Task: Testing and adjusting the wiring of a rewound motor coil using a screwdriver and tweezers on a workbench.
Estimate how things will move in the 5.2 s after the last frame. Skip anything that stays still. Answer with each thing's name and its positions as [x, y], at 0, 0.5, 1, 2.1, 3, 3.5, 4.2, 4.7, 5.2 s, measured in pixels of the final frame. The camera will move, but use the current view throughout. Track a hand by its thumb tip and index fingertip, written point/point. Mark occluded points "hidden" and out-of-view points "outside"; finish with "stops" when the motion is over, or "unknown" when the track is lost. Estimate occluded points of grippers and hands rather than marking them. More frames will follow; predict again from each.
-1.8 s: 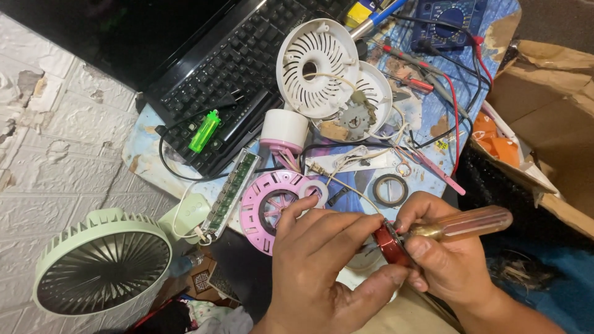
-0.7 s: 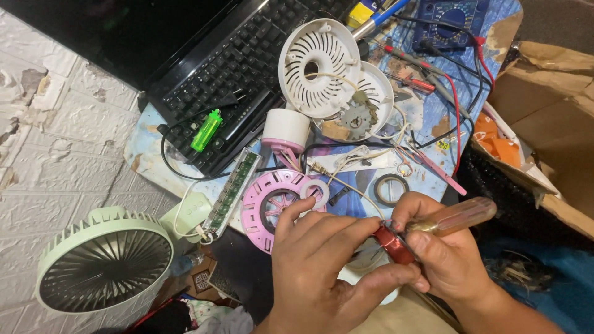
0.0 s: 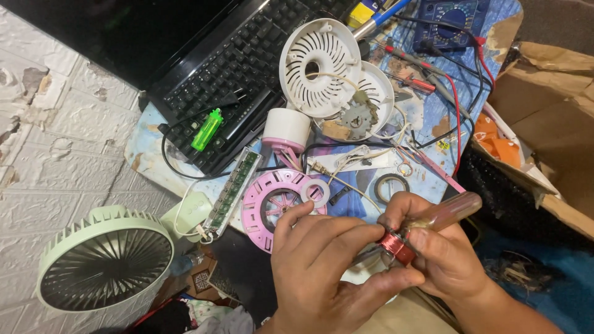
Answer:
copper wire motor coil: [396, 248] [394, 245] [394, 242] [393, 241] [394, 242] [401, 236] [396, 231] stops
screwdriver with translucent amber handle: [413, 227] [414, 225] [412, 223] [414, 220] [417, 220] [424, 218] [419, 214] [414, 209] [413, 207]
left hand: [421, 278]/[381, 233] [415, 276]/[376, 246] [407, 271]/[372, 260] [374, 247]/[373, 248] [372, 252]/[373, 249] [398, 266]/[391, 258] [387, 250]/[380, 249] [400, 258]/[386, 239] [395, 241]/[394, 221]
right hand: [415, 235]/[394, 227] [416, 234]/[397, 228] [415, 230]/[393, 226] [413, 229]/[397, 222] [413, 232]/[399, 224] [421, 228]/[410, 219] [414, 223]/[403, 216] [413, 219]/[398, 214] [409, 216]/[397, 211]

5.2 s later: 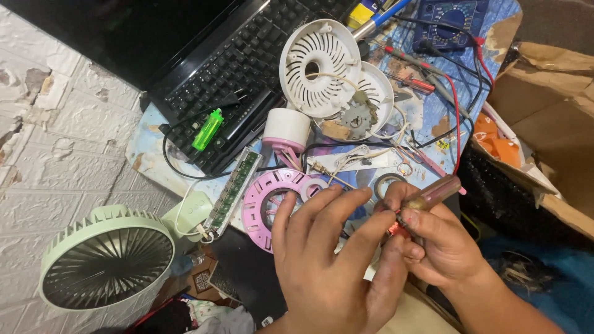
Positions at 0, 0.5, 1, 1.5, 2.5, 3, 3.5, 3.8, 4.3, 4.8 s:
left hand: [393, 239]/[392, 219] [393, 239]/[393, 234] [392, 243]/[390, 234] [384, 230]/[383, 228] [378, 232]/[373, 232] [382, 238]/[380, 232] [376, 232]/[375, 232] [374, 232]/[378, 220] [343, 267]/[368, 214] [382, 252]/[344, 194]

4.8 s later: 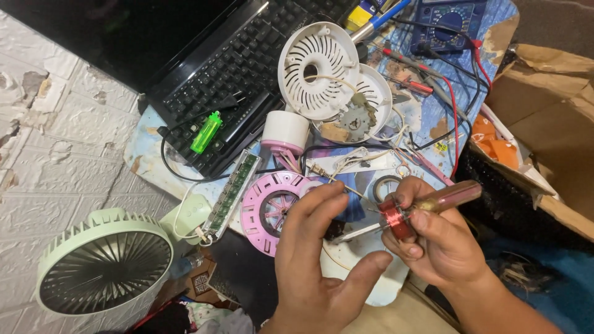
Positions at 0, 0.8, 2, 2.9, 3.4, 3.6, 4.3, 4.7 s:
copper wire motor coil: [397, 220] [404, 207] [369, 218] [373, 212] [374, 226] [378, 232] [341, 203] [340, 189]
screwdriver with translucent amber handle: [416, 210] [435, 209] [375, 239] [375, 228] [363, 238] [364, 243] [339, 215] [360, 216]
left hand: [382, 255]/[343, 197] [411, 249]/[375, 211] [368, 231]/[364, 204] [368, 225]/[367, 187] [363, 240]/[363, 210] [370, 244]/[372, 212] [346, 214]/[336, 187] [351, 201]/[334, 177]
right hand: [413, 215]/[404, 208] [429, 218]/[420, 202] [377, 295]/[390, 222] [381, 264]/[392, 223] [397, 264]/[402, 221] [404, 262]/[426, 227] [421, 204]/[421, 189] [366, 244]/[370, 206]

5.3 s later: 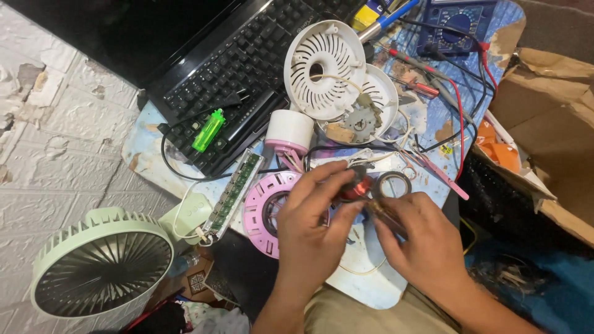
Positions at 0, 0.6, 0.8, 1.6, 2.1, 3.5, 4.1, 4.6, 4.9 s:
copper wire motor coil: [355, 186] [373, 224] [379, 228] [390, 243] [394, 248] [395, 257] stops
pink tweezers: [440, 173] [436, 173] [432, 172] [468, 217] [489, 244] [494, 262] [495, 262] [490, 265] [488, 265]
left hand: [357, 199]/[353, 175] [379, 237]/[372, 207] [387, 238]/[378, 210] [404, 250]/[388, 229] [404, 260]/[390, 230] [403, 264]/[391, 244] [407, 268]/[392, 244] [406, 271]/[394, 247] [402, 268]/[396, 245]
right hand: [379, 222]/[384, 201] [425, 179]/[439, 159] [424, 177]/[432, 168] [478, 237]/[482, 191] [506, 250]/[493, 236] [479, 276]/[469, 269] [475, 271]/[466, 266] [476, 275]/[463, 270] [472, 280]/[461, 273]

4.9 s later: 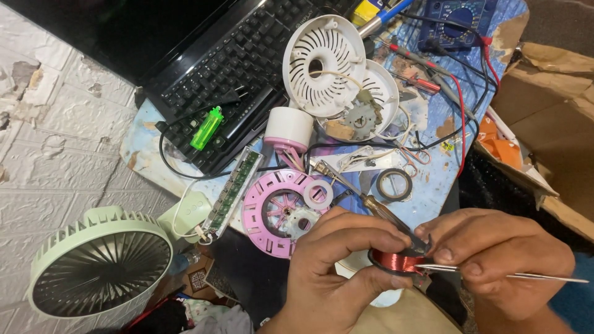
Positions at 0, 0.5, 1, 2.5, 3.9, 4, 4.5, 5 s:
left hand: [406, 269]/[399, 246] [409, 271]/[405, 243] [413, 273]/[388, 216] stops

